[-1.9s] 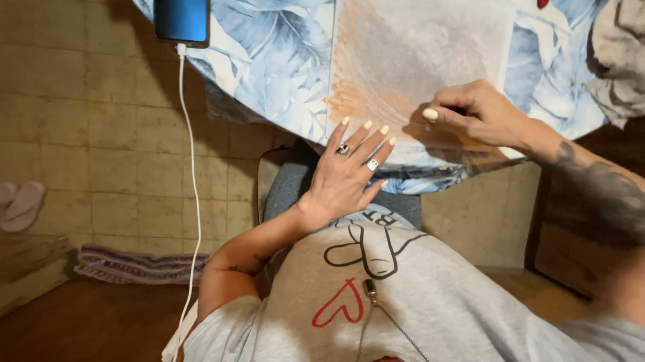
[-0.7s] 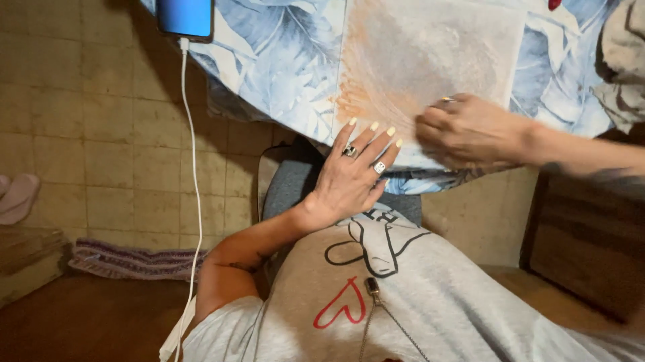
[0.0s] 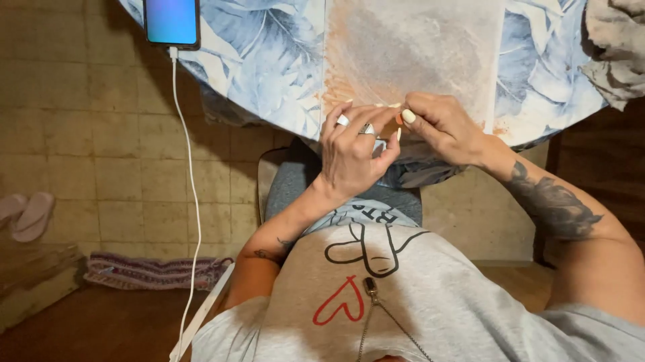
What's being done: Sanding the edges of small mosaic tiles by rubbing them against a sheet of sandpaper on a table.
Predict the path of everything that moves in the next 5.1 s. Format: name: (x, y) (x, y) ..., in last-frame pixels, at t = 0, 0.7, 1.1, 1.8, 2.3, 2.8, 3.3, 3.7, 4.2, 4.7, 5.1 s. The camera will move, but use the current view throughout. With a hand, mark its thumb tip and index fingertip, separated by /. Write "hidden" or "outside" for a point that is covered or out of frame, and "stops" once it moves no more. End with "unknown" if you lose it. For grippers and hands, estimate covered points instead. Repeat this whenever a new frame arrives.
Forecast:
small round orange mosaic tile: (399, 120) hidden hidden hidden hidden (408, 113) (413, 111) (406, 114) (395, 118) (395, 123) hidden
left hand: (394, 134)/(399, 109) (390, 172)/(388, 131) (383, 177)/(387, 134) (384, 183)/(386, 135) (387, 176)/(388, 135) (388, 175)/(389, 134) (386, 175)/(388, 134) (390, 175)/(389, 137) (389, 131)/(396, 106) (393, 132)/(395, 117) (385, 174)/(386, 139)
right hand: (405, 117)/(412, 131) (444, 122)/(455, 123) (334, 41)/(348, 51) (344, 44)/(355, 62) (453, 127)/(455, 119) (411, 108)/(420, 121) (349, 32)/(356, 30) (426, 134)/(425, 127) (396, 114)/(403, 132) (397, 119)/(404, 134) (415, 131)/(417, 128)

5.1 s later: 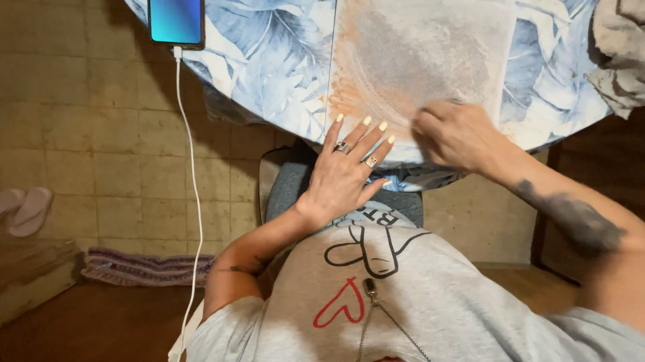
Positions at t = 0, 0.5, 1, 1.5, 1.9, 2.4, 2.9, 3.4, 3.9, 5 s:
left hand: (390, 177)/(392, 142) (386, 179)/(389, 138) (388, 180)/(391, 138) (387, 179)/(392, 138) (383, 180)/(391, 141) (397, 138)/(403, 105) (400, 130)/(407, 115) (389, 172)/(390, 138) (381, 178)/(385, 138) (393, 174)/(389, 137)
right hand: (420, 134)/(422, 131) (390, 127)/(397, 119) (427, 110)/(441, 126) (399, 93)/(411, 101) (366, 82)/(382, 97) (420, 118)/(423, 127) (407, 119)/(416, 139) (421, 129)/(430, 126) (389, 122)/(401, 120) (484, 127)/(477, 116)

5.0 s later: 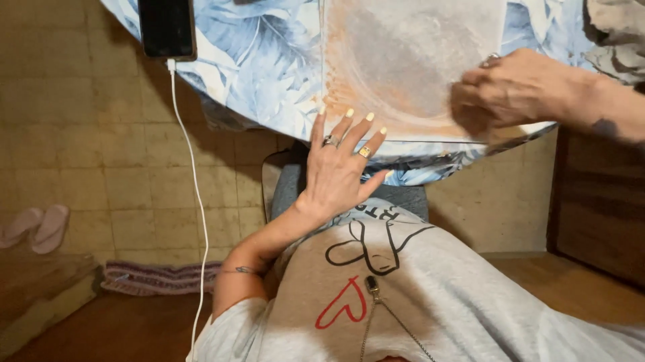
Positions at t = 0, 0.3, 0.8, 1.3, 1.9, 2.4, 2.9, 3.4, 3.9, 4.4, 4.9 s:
left hand: (390, 170)/(383, 133) (393, 132)/(393, 100) (397, 134)/(402, 119) (385, 174)/(388, 131) (379, 175)/(386, 133) (376, 172)/(385, 134) (374, 174)/(383, 133) (396, 147)/(396, 113) (388, 132)/(395, 110) (399, 147)/(394, 120) (382, 170)/(385, 127)
right hand: (480, 117)/(472, 107) (406, 111)/(413, 125) (406, 120)/(413, 129) (357, 57)/(360, 74) (405, 119)/(405, 118) (432, 137)/(437, 137) (329, 53)/(349, 60) (415, 118)/(422, 126) (398, 115)/(403, 134) (421, 121)/(427, 128) (335, 35)/(350, 47)

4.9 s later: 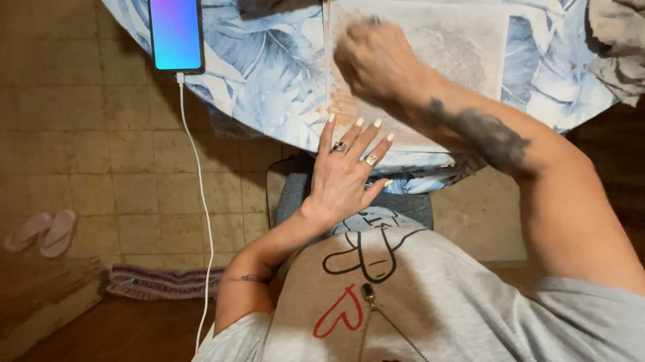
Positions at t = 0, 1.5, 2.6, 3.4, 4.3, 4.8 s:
left hand: (386, 181)/(389, 138) (399, 161)/(397, 130) (392, 175)/(392, 131) (393, 132)/(399, 93) (390, 113)/(401, 86) (388, 128)/(394, 108)
right hand: (339, 49)/(354, 60) (440, 136)/(447, 134) (369, 65)/(364, 80) (402, 103)/(385, 110) (401, 95)/(391, 111) (403, 105)/(400, 118)

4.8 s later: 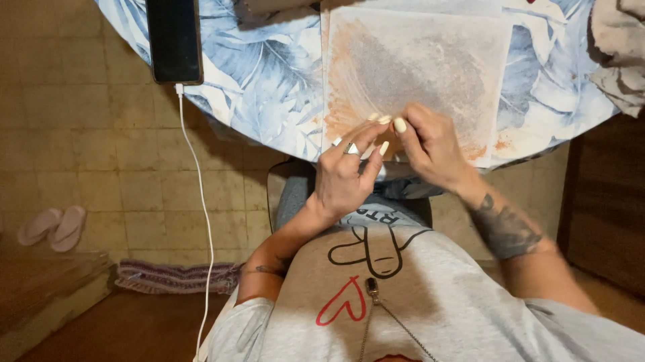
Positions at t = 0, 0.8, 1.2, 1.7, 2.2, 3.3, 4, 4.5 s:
small round orange mosaic tile: (392, 124) (384, 112) (380, 106) (385, 92) (390, 107) hidden hidden hidden
left hand: (383, 145)/(389, 125) (390, 175)/(382, 137) (379, 125)/(379, 91) (381, 107)/(386, 78) (389, 115)/(397, 87) (382, 151)/(376, 149) (382, 184)/(387, 152) (383, 185)/(384, 151)
right hand: (399, 120)/(397, 132) (471, 138)/(475, 130) (390, 100)/(379, 112) (404, 87)/(385, 98) (403, 100)/(387, 109) (391, 111)/(399, 114) (425, 142)/(439, 149) (363, 85)/(377, 99)

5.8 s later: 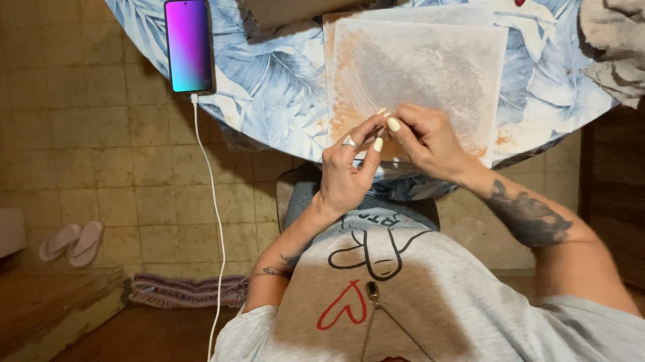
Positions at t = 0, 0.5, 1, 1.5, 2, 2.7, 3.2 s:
small round orange mosaic tile: (385, 127) (390, 111) (395, 93) (401, 74) (412, 39) hidden hidden
left hand: (376, 143)/(381, 114) (380, 172)/(383, 141) (387, 177)/(383, 141) (388, 99)/(395, 67) (399, 63)/(409, 29) (369, 130)/(364, 99) (375, 113)/(366, 71)
right hand: (389, 121)/(392, 137) (370, 103)/(381, 104) (502, 107)/(499, 111) (404, 69)/(414, 94) (421, 27)/(438, 62) (368, 83)/(375, 81) (419, 105)/(419, 97)

